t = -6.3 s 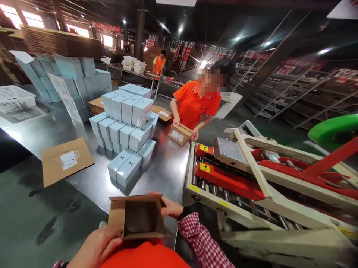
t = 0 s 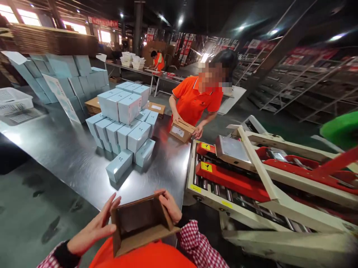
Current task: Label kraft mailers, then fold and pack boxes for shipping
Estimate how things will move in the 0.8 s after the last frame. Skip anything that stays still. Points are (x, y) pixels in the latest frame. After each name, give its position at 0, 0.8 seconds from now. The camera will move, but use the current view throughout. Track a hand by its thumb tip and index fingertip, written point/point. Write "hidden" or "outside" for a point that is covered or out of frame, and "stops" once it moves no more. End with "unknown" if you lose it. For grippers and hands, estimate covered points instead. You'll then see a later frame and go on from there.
brown kraft mailer box with white label: (143, 223) (132, 214)
left hand: (114, 223)/(117, 195) (104, 232)/(116, 216)
right hand: (161, 194)/(157, 194) (153, 209)/(154, 199)

